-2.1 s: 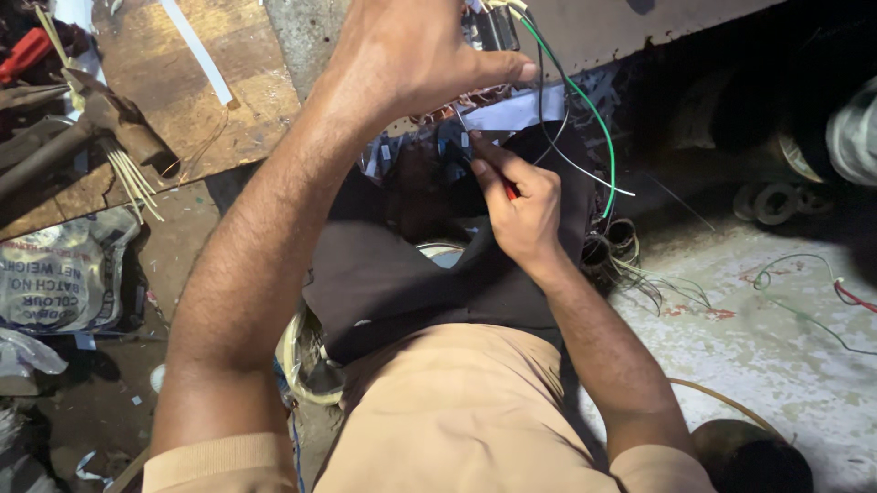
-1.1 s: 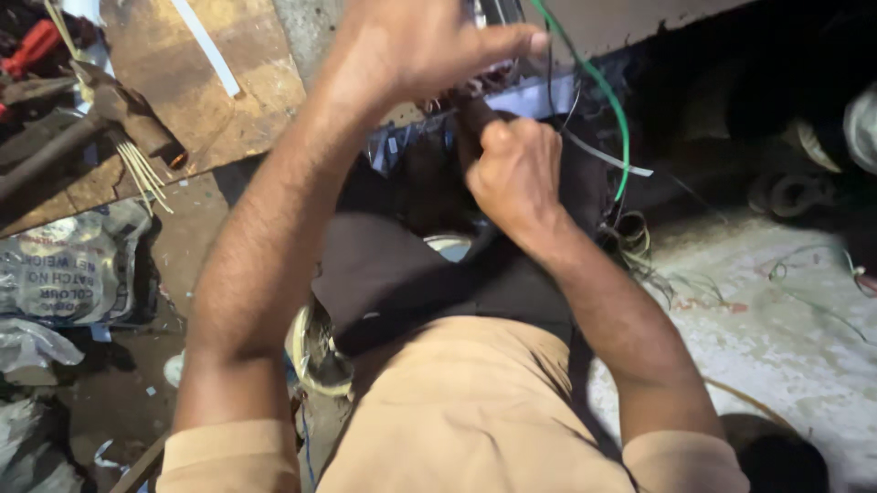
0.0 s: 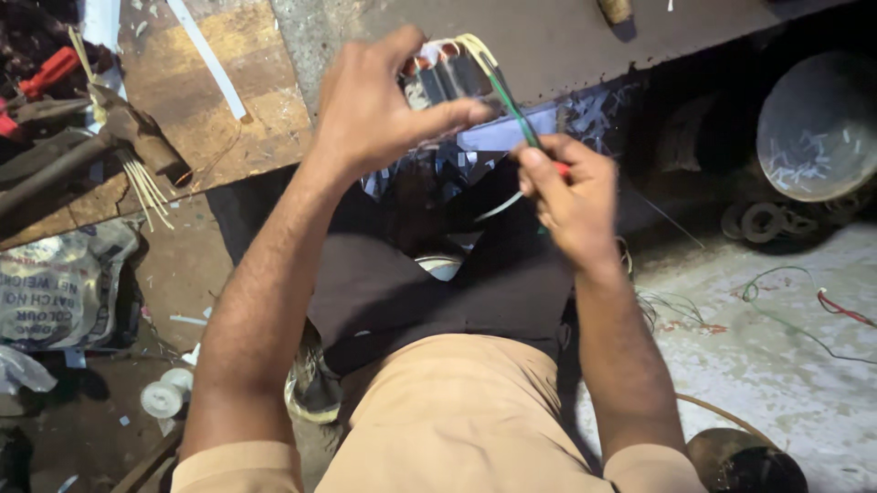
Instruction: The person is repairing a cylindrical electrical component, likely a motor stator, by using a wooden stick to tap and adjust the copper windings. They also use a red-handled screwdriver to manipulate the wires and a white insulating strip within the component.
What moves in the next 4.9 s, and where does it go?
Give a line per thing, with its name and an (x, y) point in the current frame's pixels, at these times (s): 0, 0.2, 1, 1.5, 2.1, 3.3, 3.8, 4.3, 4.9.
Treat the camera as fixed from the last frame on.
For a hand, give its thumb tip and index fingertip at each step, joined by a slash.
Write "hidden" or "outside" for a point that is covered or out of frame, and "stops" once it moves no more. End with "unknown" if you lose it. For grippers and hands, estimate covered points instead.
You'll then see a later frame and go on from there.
copper-wound stator with lead wires: (445, 85) (448, 150) (632, 182) (583, 199) hidden hidden hidden hidden hidden
copper-wound stator with white lacing: hidden hidden hidden hidden hidden outside outside (456, 66) (463, 65)
red-handled screwdriver: (559, 167) (633, 211) (707, 190) (655, 184) hidden outside outside outside outside
left hand: (480, 121)/(410, 86) (471, 207)/(430, 156) (461, 89)/(447, 62) (482, 82)/(467, 59) (482, 83)/(474, 53) outside outside outside (485, 28)/outside
right hand: (526, 152)/(518, 151) (595, 195)/(577, 199) (681, 176)/(675, 185) (631, 184)/(625, 192) (597, 157)/(596, 159) outside outside outside outside

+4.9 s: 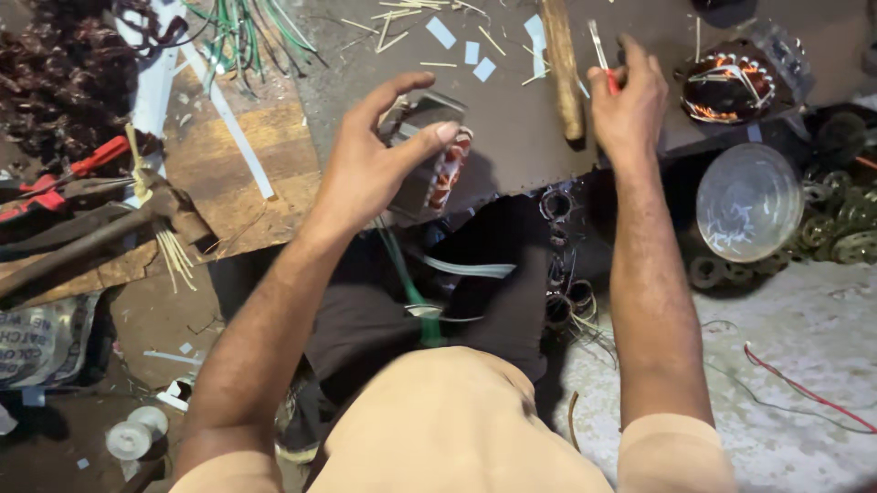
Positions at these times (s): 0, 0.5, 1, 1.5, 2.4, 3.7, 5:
copper-wound stator with white lacing: (428, 162) (443, 147) (419, 150) (430, 150) (447, 134) (412, 160) (413, 144)
red-handled screwdriver: (608, 75) (593, 89) (575, 104) stops
wooden stick: (562, 68) (567, 63) (600, 158) (729, 434) (475, 249) (511, 234) (465, 242)
left hand: (446, 135)/(432, 86) (463, 122)/(450, 94) (406, 130)/(404, 93) (437, 65)/(429, 61) (457, 48)/(447, 44) (439, 70)/(419, 71) (439, 43)/(420, 54)
right hand: (600, 73)/(624, 43) (563, 98)/(582, 87) (598, 211)/(618, 186) (601, 308)/(628, 282) (493, 292)/(489, 275) (522, 289)/(523, 270) (491, 273)/(510, 242)

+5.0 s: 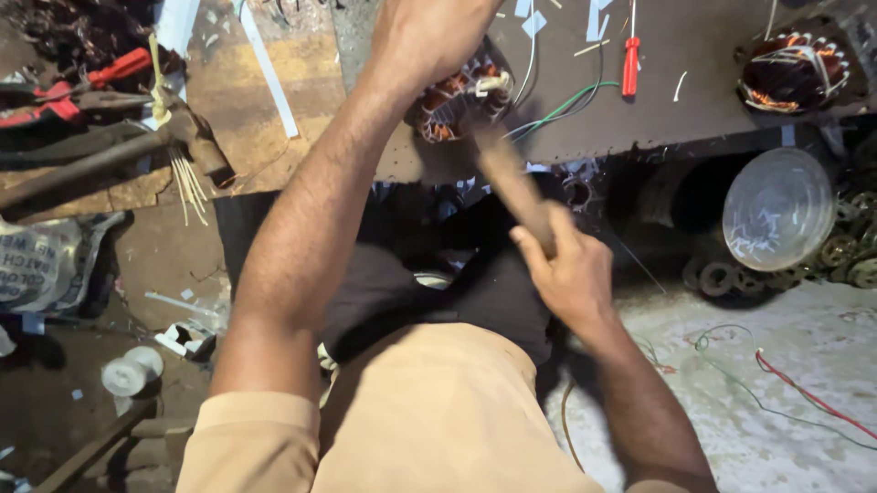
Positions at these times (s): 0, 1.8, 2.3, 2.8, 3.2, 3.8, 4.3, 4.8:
copper-wound stator with white lacing: (459, 93) (465, 97) (486, 109) (502, 113) (498, 122) (503, 121) (510, 94) (502, 65)
wooden stick: (517, 189) (702, 237) (672, 244) (760, 468) (729, 355) (643, 275) (629, 206) (803, 296)
left hand: outside outside/(465, 16) (530, 74)/(516, 13) (534, 24)/(506, 25) (540, 33)/(516, 24) (545, 24)/(518, 19) (527, 11)/(520, 23) (521, 10)/outside
right hand: (523, 235)/(546, 206) (565, 291)/(569, 266) (586, 293)/(600, 260) (614, 328)/(626, 301) (576, 298)/(578, 274) (578, 283)/(595, 260) (593, 267)/(597, 252) (676, 319)/(694, 277)

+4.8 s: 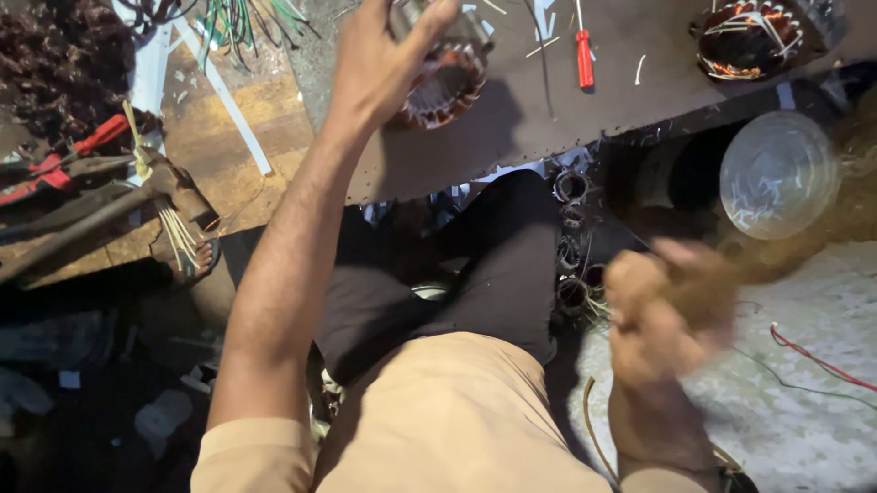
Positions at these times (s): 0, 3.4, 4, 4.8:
copper-wound stator with white lacing: (441, 71) hidden (415, 125) (415, 97)
wooden stick: (767, 257) (506, 175) (538, 116) (428, 237)
right hand: (644, 300)/(658, 253) (517, 225)/(533, 205) (533, 178)/(540, 166) (460, 259)/(460, 235)

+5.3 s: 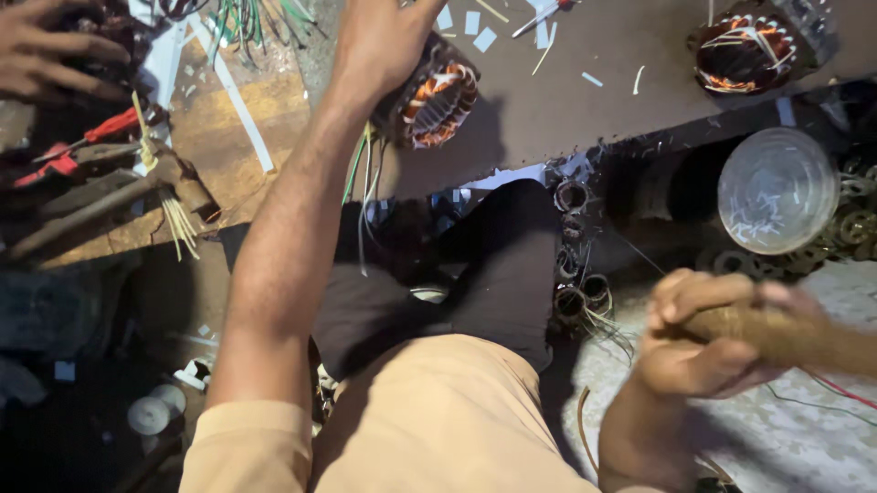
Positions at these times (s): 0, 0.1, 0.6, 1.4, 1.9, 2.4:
copper-wound stator with white lacing: (430, 96) (429, 96) (425, 101) (442, 108) (451, 109) (460, 102)
wooden stick: (788, 338) (733, 335) (489, 189) (573, 185) (766, 435) (487, 213)
left hand: outside outside outside (485, 68)/(463, 21) (474, 17)/(451, 15) (475, 11)/(450, 13)
right hand: (687, 317)/(713, 264) (581, 291)/(593, 249) (505, 264)/(508, 252) (544, 245)/(547, 227) (630, 358)/(652, 309) (492, 268)/(509, 249)

